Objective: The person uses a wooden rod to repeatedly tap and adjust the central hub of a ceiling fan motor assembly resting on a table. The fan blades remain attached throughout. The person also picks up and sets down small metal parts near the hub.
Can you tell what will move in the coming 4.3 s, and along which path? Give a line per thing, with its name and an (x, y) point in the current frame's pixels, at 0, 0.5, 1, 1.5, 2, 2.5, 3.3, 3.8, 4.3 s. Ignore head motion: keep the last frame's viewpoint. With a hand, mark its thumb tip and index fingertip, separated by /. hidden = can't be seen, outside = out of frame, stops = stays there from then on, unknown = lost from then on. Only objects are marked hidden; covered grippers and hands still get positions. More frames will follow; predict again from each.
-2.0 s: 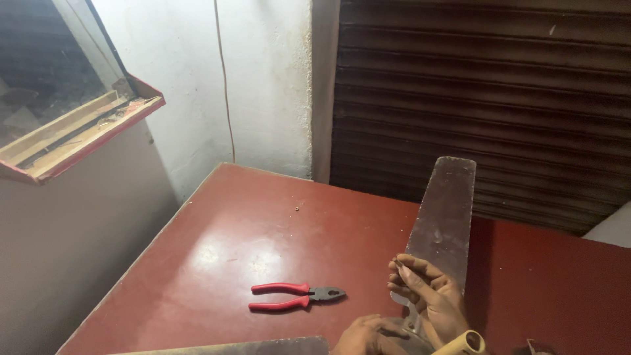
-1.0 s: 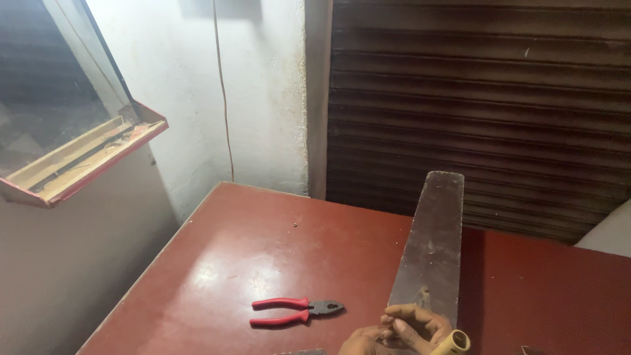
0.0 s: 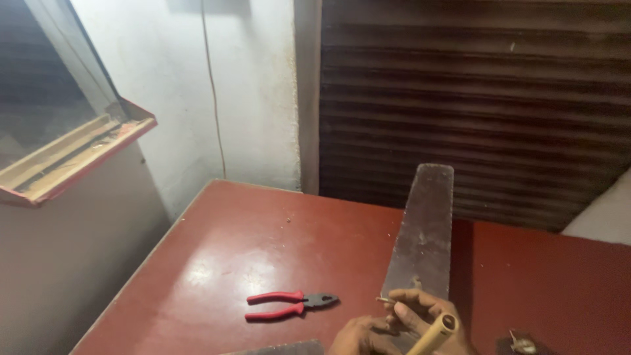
three-blade ceiling fan: (394, 349) outside outside outside stops
left hand: (387, 352)/(389, 347) outside outside outside outside outside stops
right hand: (398, 304)/(392, 298) outside/(429, 343) outside outside/(423, 352) outside/(418, 348) outside/(420, 346) outside/(418, 350) stops

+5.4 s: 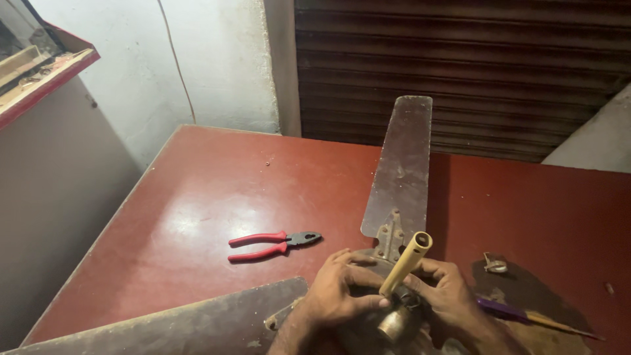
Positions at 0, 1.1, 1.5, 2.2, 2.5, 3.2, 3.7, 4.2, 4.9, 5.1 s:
yellow hollow rod: (404, 265) (398, 255) (395, 255) (398, 255) (396, 259) (401, 257) (404, 256) (410, 254) stops
left hand: (386, 308)/(388, 290) (392, 295)/(384, 278) (390, 296)/(383, 276) (393, 298)/(387, 279) (394, 299)/(390, 283) (395, 299)/(388, 278) stops

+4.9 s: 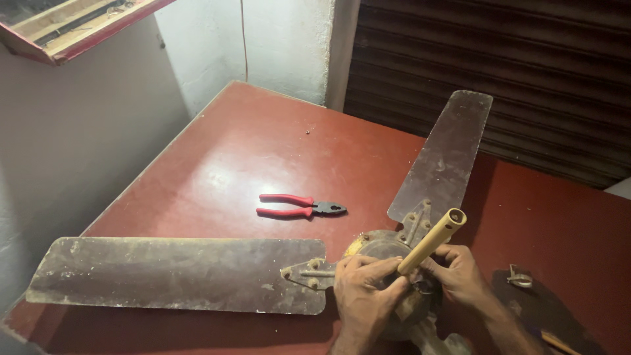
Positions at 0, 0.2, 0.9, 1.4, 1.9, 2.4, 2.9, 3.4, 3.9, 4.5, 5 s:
yellow hollow rod: (431, 243) (431, 244) (424, 243) (428, 244) (433, 241) (448, 239) (456, 232) (459, 232) (444, 241) stops
right hand: (420, 261)/(411, 260) (420, 261)/(410, 261) (417, 261)/(408, 259) (417, 261)/(408, 263) (421, 263)/(412, 260) (430, 262)/(421, 256) (433, 258)/(424, 254) (435, 260)/(427, 251) (427, 256)/(424, 254) (420, 256)/(424, 259) (420, 264)/(418, 262)

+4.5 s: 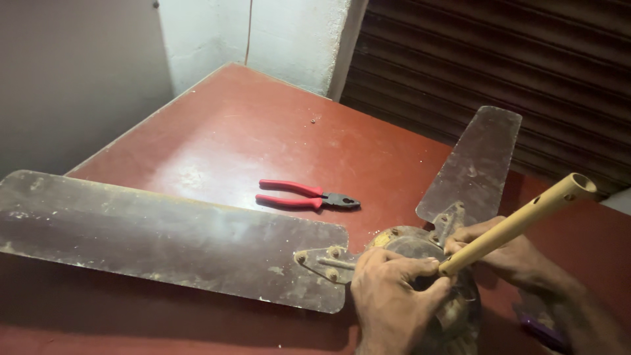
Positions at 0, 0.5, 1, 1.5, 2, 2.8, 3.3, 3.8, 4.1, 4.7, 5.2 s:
yellow hollow rod: (510, 228) (505, 231) (483, 238) (470, 240) (471, 247) (470, 251) (478, 254) (469, 255) (472, 260) (473, 259) (472, 265)
three-blade ceiling fan: (421, 286) (421, 286) (421, 286) (421, 286) (421, 286) (421, 286) (421, 286) (412, 287) (409, 292) (407, 295) (402, 298)
left hand: (447, 281)/(432, 264) (448, 280)/(432, 263) (446, 283)/(432, 262) (447, 277)/(435, 260) (445, 286)/(432, 262) (445, 286)/(431, 271) (452, 284)/(437, 272) (449, 285)/(434, 275) (449, 287)/(438, 274) (459, 294)/(449, 279) (459, 294)/(447, 269)
right hand: (452, 254)/(454, 258) (449, 264)/(444, 263) (443, 261)/(433, 264) (441, 258)/(426, 267) (452, 269)/(435, 265) (447, 276)/(432, 275) (451, 277)/(436, 275) (448, 277)/(433, 279) (445, 284)/(434, 279) (450, 288)/(434, 284) (445, 287)/(431, 286)

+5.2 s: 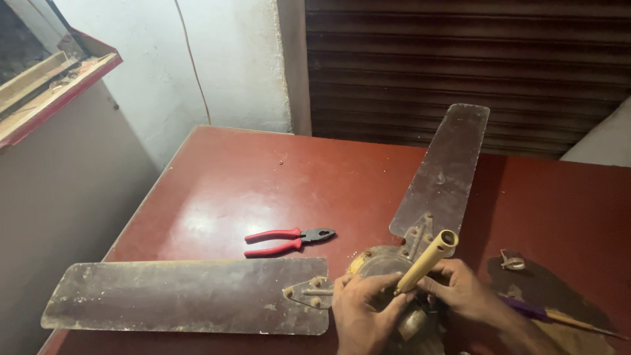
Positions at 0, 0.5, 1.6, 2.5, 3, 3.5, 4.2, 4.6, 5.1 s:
small metal nut: (281, 162) (281, 162) (281, 162) (281, 162) (277, 164) (298, 187) (345, 239) (361, 286) (383, 289)
left hand: (410, 295)/(398, 276) (406, 295)/(396, 275) (304, 214)/(297, 204) (270, 171)/(263, 163) (276, 161)/(271, 161) (285, 160)/(285, 158) (344, 246)/(344, 234) (361, 295)/(359, 280) (383, 297)/(381, 285)

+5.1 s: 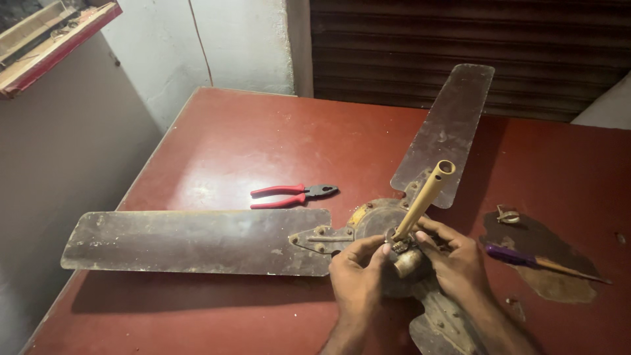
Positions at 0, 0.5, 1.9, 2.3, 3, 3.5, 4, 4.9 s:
left hand: (387, 247)/(386, 237) (394, 245)/(391, 235) (397, 245)/(388, 234) (397, 243)/(392, 237) (399, 247)/(389, 231) (396, 242)/(391, 237) (398, 240)/(390, 234) (400, 238)/(388, 229)
right hand: (417, 236)/(417, 220) (412, 240)/(410, 226) (417, 232)/(407, 232) stops

